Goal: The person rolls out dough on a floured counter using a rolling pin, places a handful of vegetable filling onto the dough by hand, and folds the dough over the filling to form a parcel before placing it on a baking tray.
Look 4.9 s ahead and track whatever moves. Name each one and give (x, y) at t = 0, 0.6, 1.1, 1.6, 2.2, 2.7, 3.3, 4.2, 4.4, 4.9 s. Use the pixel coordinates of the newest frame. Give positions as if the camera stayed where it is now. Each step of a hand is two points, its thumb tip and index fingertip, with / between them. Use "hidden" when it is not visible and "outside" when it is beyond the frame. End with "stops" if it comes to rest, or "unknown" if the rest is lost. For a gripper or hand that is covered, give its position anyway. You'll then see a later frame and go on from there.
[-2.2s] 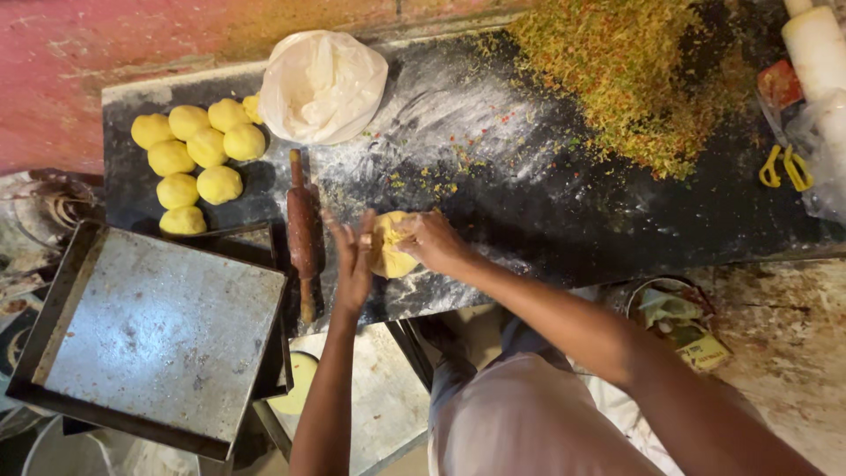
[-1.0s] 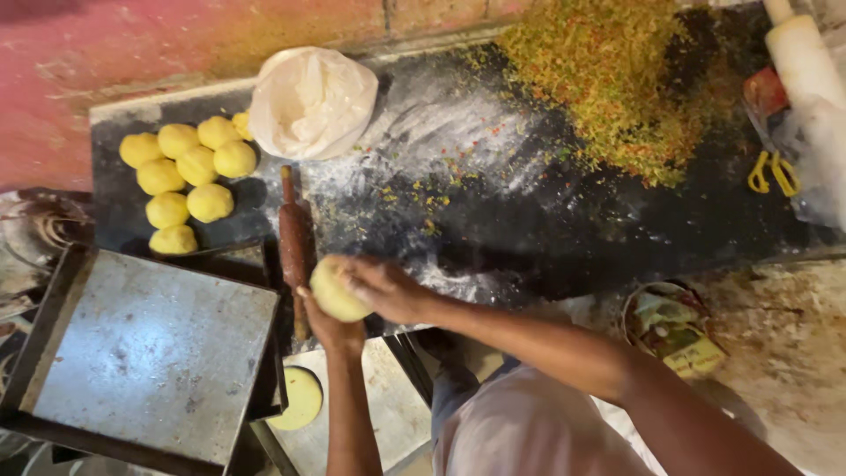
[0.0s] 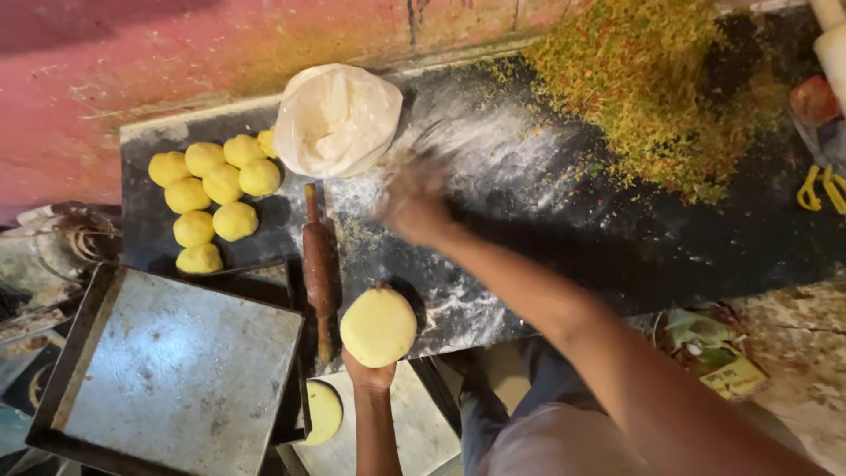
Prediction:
stuffed yellow dough round: (378, 327) (382, 300) (382, 290) (382, 301) (430, 243) (456, 242) (439, 237) (457, 251) stops
left hand: (353, 326)/(370, 301) (356, 290)/(380, 268) (356, 280)/(381, 258) (357, 294)/(381, 273) (399, 242)/(419, 225) (382, 252)/(403, 233) (382, 257)/(394, 238) (388, 267)/(411, 245) (387, 286)/(413, 259) (382, 265)/(400, 241)
right hand: (387, 199)/(402, 190) (324, 138)/(320, 137) (297, 148)/(297, 147) (527, 139)/(524, 128) (477, 227)/(474, 205) (424, 196)/(437, 151) (448, 217)/(446, 197) (435, 205)/(458, 160) (425, 211)/(439, 164) (462, 220)/(472, 183)

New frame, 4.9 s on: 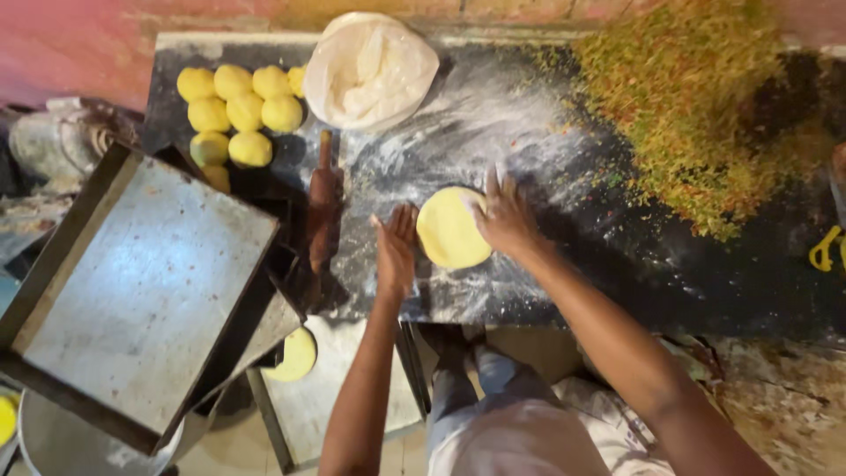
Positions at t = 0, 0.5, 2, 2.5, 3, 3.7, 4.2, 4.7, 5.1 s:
stuffed yellow dough round: (455, 227) (459, 234) (468, 244) (458, 250) (463, 255) (461, 245) (456, 257) (457, 243) (455, 251)
left hand: (377, 226)/(403, 208) (386, 262)/(409, 239) (415, 295)/(424, 269) (377, 243)/(399, 226) (372, 246)/(405, 229) (473, 312)/(447, 277) (449, 326)/(421, 304) (444, 337)/(407, 325) (436, 345)/(396, 338)
right hand: (468, 201)/(487, 165) (426, 186)/(440, 138) (411, 231)/(408, 190) (450, 201)/(466, 158) (413, 216)/(420, 171) (429, 242)/(428, 203) (403, 197)/(407, 155) (407, 226)/(403, 187) (411, 193)/(420, 151)

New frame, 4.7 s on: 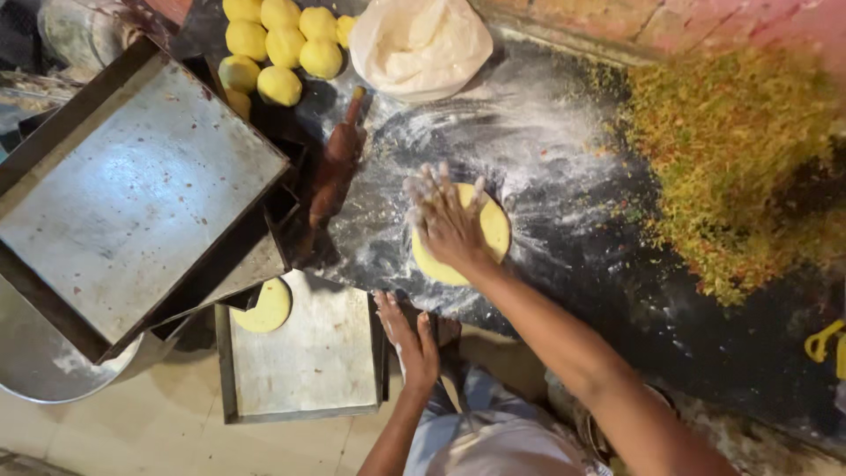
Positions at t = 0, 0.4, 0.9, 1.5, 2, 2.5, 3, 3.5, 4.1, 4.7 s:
stuffed yellow dough round: (461, 234) (458, 242) (460, 233) (460, 256) (321, 373) (327, 302) (320, 295) stops
yellow dough piece: (320, 58) (320, 58) (320, 58) (320, 58) (320, 58) (320, 58) (320, 58) (320, 58) (390, 100) (461, 242)
brown wooden rolling pin: (334, 172) (334, 172) (334, 172) (334, 172) (334, 172) (334, 172) (334, 172) (334, 172) (334, 172) (347, 184)
left hand: (424, 323)/(391, 301) (414, 328)/(377, 311) (407, 318)/(374, 305) (395, 309)/(362, 305) (302, 377)/(308, 367) (307, 323)/(305, 320) (324, 342)/(322, 333) (372, 228)/(360, 204) (380, 211)/(347, 183) (357, 226)/(335, 196)
right hand: (418, 204)/(424, 165) (430, 173)/(450, 134) (418, 222)/(424, 180) (465, 244)/(465, 225) (333, 357)/(332, 346) (343, 299)/(345, 290) (333, 354)/(325, 337) (313, 96)/(303, 64) (419, 134)/(407, 106) (474, 227)/(461, 194)

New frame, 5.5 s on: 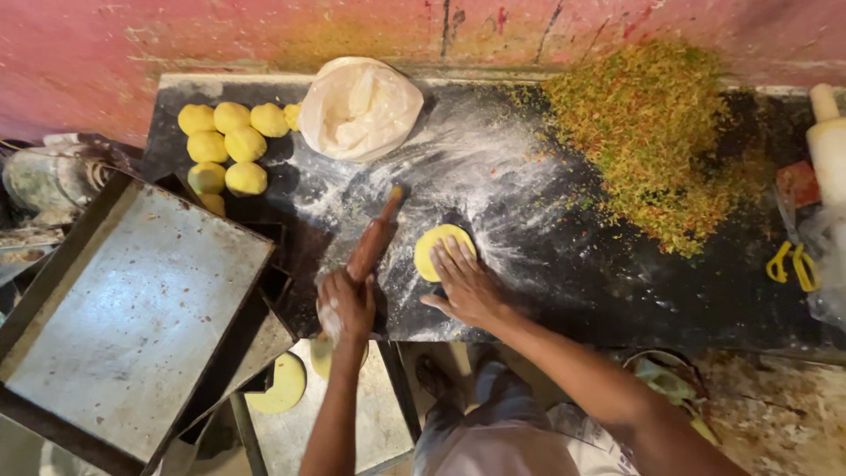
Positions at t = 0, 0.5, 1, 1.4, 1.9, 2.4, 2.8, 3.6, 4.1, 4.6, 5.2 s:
yellow dough piece: (444, 253) (445, 251) (445, 251) (452, 287) (453, 210) (425, 247) (428, 246) (425, 256) stops
brown wooden rolling pin: (370, 250) (421, 237) (445, 298) (450, 326) (347, 275) (349, 266) (429, 246) (440, 322) (441, 292) (426, 248) (443, 342)
left hand: (370, 277)/(340, 266) (406, 221)/(390, 200) (427, 312)/(413, 282) (417, 335)/(420, 310) (358, 303)/(332, 309) (358, 290)/(332, 291) (408, 258)/(391, 240) (408, 339)/(408, 311) (416, 311)/(402, 286) (404, 245)/(372, 226) (416, 366)/(399, 336)
right hand: (426, 295)/(436, 248) (463, 199)/(461, 193) (484, 268)/(486, 260) (443, 254)/(447, 238) (437, 237)/(432, 221) (438, 261)/(438, 229) (460, 211)/(459, 207) (424, 235)/(434, 219) (471, 242)/(470, 231) (468, 212)/(467, 208) (411, 231)/(414, 216)

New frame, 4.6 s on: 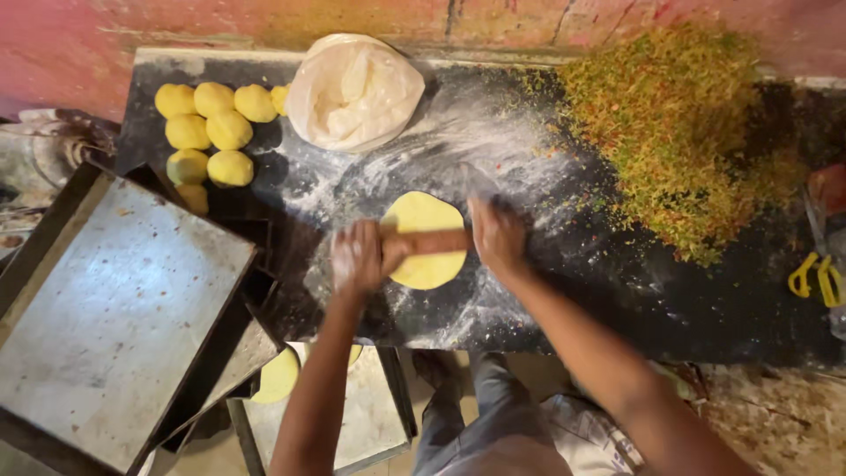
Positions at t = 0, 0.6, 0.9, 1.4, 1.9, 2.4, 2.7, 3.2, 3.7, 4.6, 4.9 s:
yellow dough piece: (423, 239) (423, 250) (424, 237) (424, 237) (424, 237) (420, 256) (435, 237) (448, 223) stops
brown wooden rolling pin: (428, 242) (442, 339) (450, 322) (425, 198) (439, 288) (472, 364) (458, 339) (431, 197) (389, 267) (315, 205) (315, 205)
left hand: (405, 240)/(372, 218) (414, 364)/(397, 333) (419, 344)/(402, 313) (384, 170)/(364, 165) (401, 303)/(383, 277) (436, 384)/(422, 361) (425, 361)/(406, 338) (391, 178)/(370, 173) (362, 302)/(349, 284) (415, 251)/(409, 234) (456, 252)/(457, 234)
right hand: (474, 206)/(473, 202) (413, 225)/(417, 209) (468, 222)/(473, 213) (460, 148)/(466, 150) (496, 271)/(492, 260) (415, 232)/(418, 217) (481, 217)/(483, 202) (479, 149)/(484, 152) (483, 217)/(491, 200) (499, 273)/(492, 251) (491, 258)/(492, 221)

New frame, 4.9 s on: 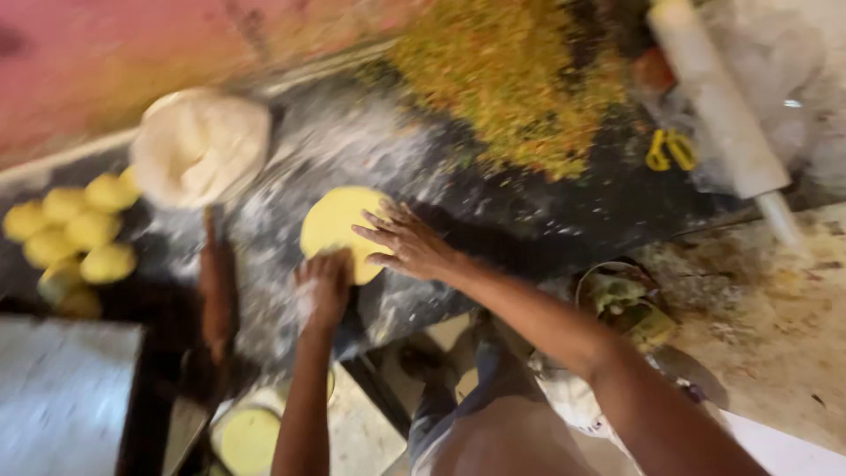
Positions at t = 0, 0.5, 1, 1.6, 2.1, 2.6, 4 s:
handful of vegetable filling: hidden hidden hidden hidden (523, 109) (532, 93) (329, 247)
left hand: (346, 269)/(341, 253) (395, 141)/(376, 122) (441, 48)/(418, 52) (486, 84)/(471, 68) (423, 114)/(407, 91) (305, 242)/(297, 220) (285, 255)/(307, 231)
right hand: (375, 262)/(363, 228) (521, 80)/(518, 66) outside/(539, 0) (493, 140)/(504, 77) (502, 138)/(500, 97) (544, 67)/(523, 66) (327, 228)/(325, 221)

